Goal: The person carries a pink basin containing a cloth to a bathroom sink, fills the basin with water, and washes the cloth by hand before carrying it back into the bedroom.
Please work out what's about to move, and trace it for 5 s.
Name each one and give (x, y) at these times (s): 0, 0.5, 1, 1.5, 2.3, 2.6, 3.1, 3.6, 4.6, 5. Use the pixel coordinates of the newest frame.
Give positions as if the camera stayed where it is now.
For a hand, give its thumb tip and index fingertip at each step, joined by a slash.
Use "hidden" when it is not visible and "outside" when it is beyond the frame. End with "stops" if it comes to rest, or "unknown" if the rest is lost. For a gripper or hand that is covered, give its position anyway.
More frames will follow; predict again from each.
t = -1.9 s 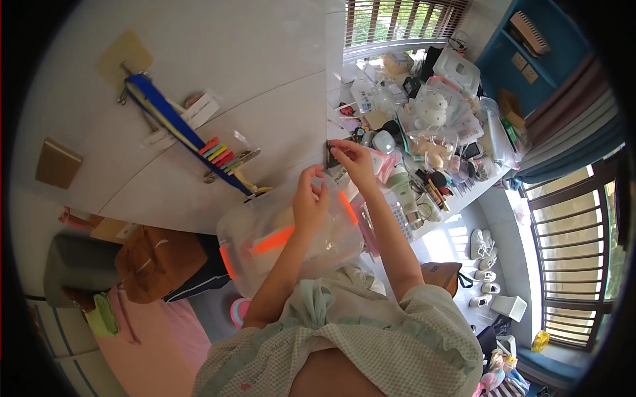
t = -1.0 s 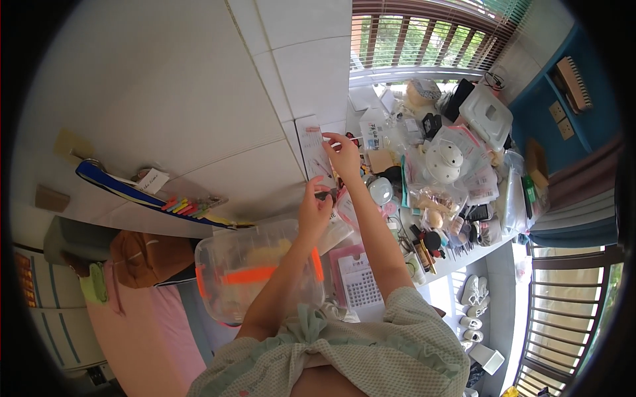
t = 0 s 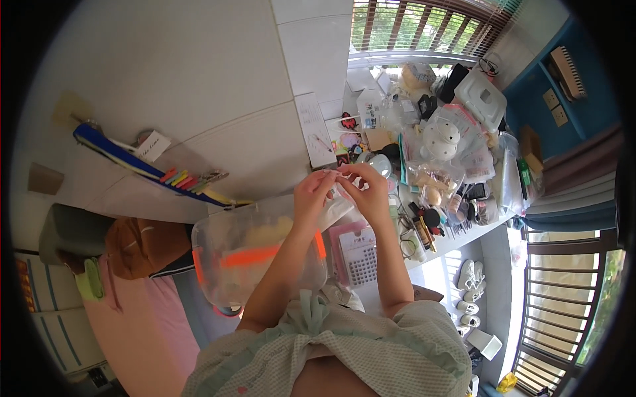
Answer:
small pink hair clip: (336, 174) (296, 204) (239, 219) (199, 220) (184, 162) (182, 168) (176, 175) (172, 177) (170, 170) (166, 168)
left hand: (332, 175)/(336, 174) (294, 202)/(300, 200) (244, 219)/(246, 215) (206, 221)/(195, 208) (181, 171)/(181, 168) (172, 177)/(176, 170) (175, 182)/(174, 171) (175, 177)/(178, 172) (178, 178)/(172, 164) (181, 203)/(180, 191)
right hand: (341, 180)/(344, 169) (306, 208)/(309, 197) (253, 221)/(252, 211) (220, 214)/(220, 208) (204, 160)/(205, 150) (200, 165)/(202, 154) (195, 168)/(198, 160) (191, 171)/(193, 162) (192, 167)/(192, 155) (236, 197)/(226, 192)

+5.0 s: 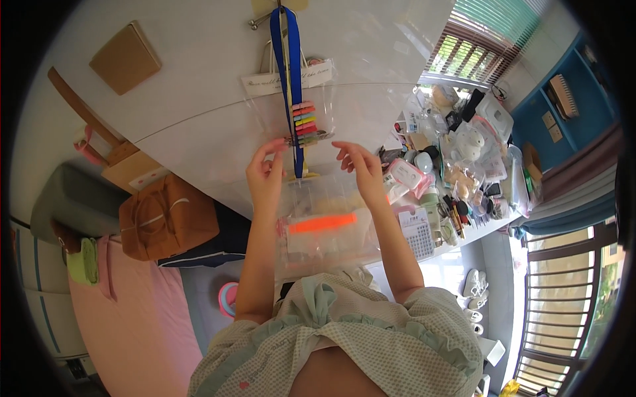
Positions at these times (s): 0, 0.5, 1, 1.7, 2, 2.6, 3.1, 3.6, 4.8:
pinkish-grey cloth: (239, 304) (239, 304) (239, 304) (239, 304) (239, 304) (239, 304) (239, 304) (244, 302) (217, 337)
left hand: (280, 152)/(281, 141) (294, 203)/(301, 198) (301, 224)/(309, 218) (279, 291)/(281, 282) (243, 325)/(243, 317) (221, 351)/(218, 346) (245, 326)/(242, 326) (249, 317)/(245, 318) (226, 357)/(222, 357)
right hand: (351, 149)/(336, 146) (328, 202)/(321, 192) (330, 229)/(328, 211) (308, 290)/(296, 281) (264, 323)/(250, 318) (235, 323)/(231, 320) (250, 298)/(247, 291) (248, 286)/(248, 280) (225, 315)/(223, 310)

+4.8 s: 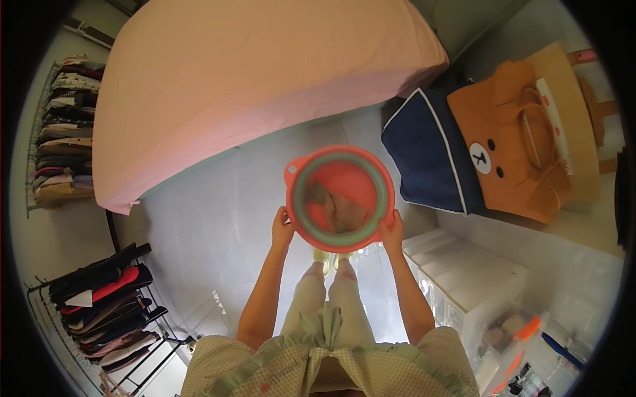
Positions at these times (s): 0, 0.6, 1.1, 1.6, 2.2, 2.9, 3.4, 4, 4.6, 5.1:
pinkish-grey cloth: (340, 210) (333, 244) (295, 313) (186, 343) (111, 321) (70, 274) (59, 257) (47, 238) (42, 217) (40, 209)
left hand: (302, 222)/(296, 213) (264, 271)/(251, 252) (246, 345)/(231, 334) (183, 368)/(171, 358) (123, 346)/(117, 339) (84, 302)/(82, 300) (66, 281)/(65, 278) (50, 258)/(51, 258) (44, 237)/(45, 236) (42, 227)/(42, 226)
right hand: (381, 219)/(386, 214) (416, 235)/(419, 216) (400, 268)/(400, 242) (248, 313)/(241, 282) (114, 289)/(109, 270) (65, 241)/(65, 230) (58, 231)/(58, 222) (46, 212)/(47, 207) (42, 191)/(43, 187) (41, 185)/(42, 182)

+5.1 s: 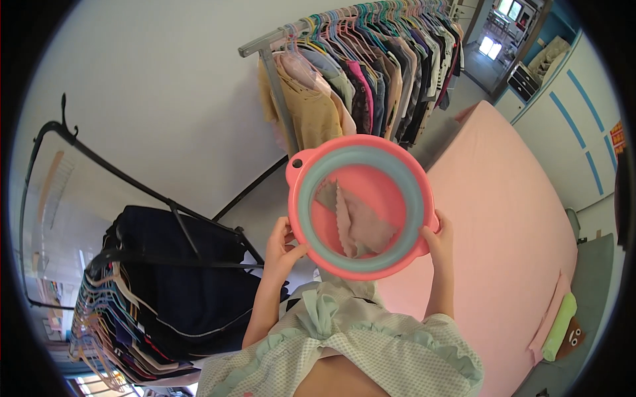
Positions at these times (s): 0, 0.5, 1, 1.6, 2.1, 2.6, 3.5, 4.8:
pinkish-grey cloth: (358, 222) (377, 153) (415, 93) (433, 63) (456, 57) (464, 54) (490, 51) (495, 46)
left hand: (310, 242)/(301, 224) (335, 167)/(326, 154) (384, 98)/(374, 87) (414, 63)/(407, 57) (440, 54)/(434, 49) unknown
right hand: (424, 227)/(424, 218) (433, 166)/(430, 156) (458, 106)/(455, 100) (470, 78)/(469, 76) (482, 70)/(480, 68) (489, 62)/(487, 62) (506, 63)/(506, 64) (508, 55)/(507, 55)

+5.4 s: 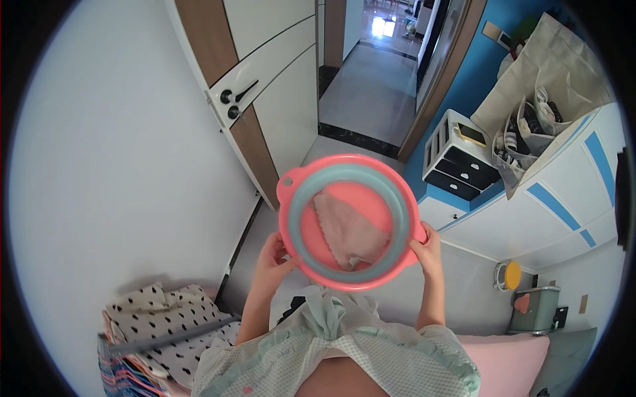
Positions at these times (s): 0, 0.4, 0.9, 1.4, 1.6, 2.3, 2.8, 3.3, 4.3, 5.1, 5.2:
pinkish-grey cloth: (348, 232) (365, 166) (391, 110) (388, 72) (385, 60) (394, 40) (397, 33) (398, 26) (403, 20) (414, 20) (418, 20)
left hand: (303, 258)/(294, 238) (324, 180)/(317, 164) (357, 117)/(350, 108) (362, 71)/(357, 67) (362, 56)/(359, 53) (374, 37)/(372, 34) (381, 30)/(380, 28) (383, 23)/(382, 22) (390, 16)/(391, 17) (406, 14)/(408, 15) (410, 15)/(412, 16)
right hand: (410, 240)/(410, 228) (419, 183)/(419, 174) (432, 126)/(431, 120) (422, 89)/(423, 85) (416, 76)/(417, 74) (417, 51)/(419, 50) (418, 42)/(419, 42) (415, 35)/(417, 35) (413, 26)/(416, 27) (417, 24)/(419, 26) (418, 24)/(422, 26)

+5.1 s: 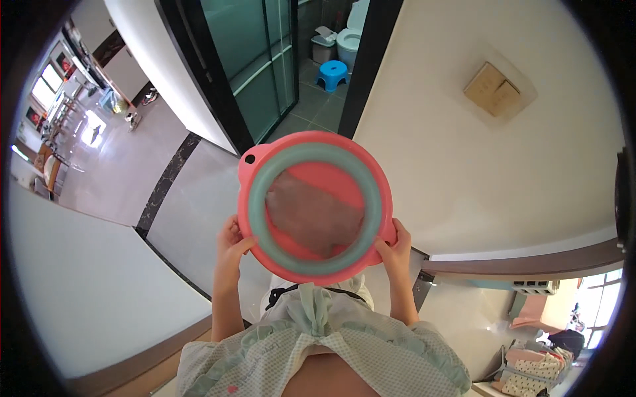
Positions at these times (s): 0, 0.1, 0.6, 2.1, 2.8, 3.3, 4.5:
pinkish-grey cloth: (312, 214) (300, 189) (269, 125) (346, 31) (408, 41) (438, 62) (454, 102)
left hand: (255, 236)/(251, 221) (244, 205)/(242, 191) (225, 123)/(228, 117) (321, 24)/(324, 22) (386, 29)/(388, 28) (424, 46)/(428, 46) (453, 86)/(461, 86)
right hand: (376, 235)/(381, 224) (362, 219)/(368, 207) (315, 165)/(331, 157) (368, 49)/(374, 49) (420, 59)/(425, 61) (439, 79)/(446, 84) (449, 118)/(452, 131)

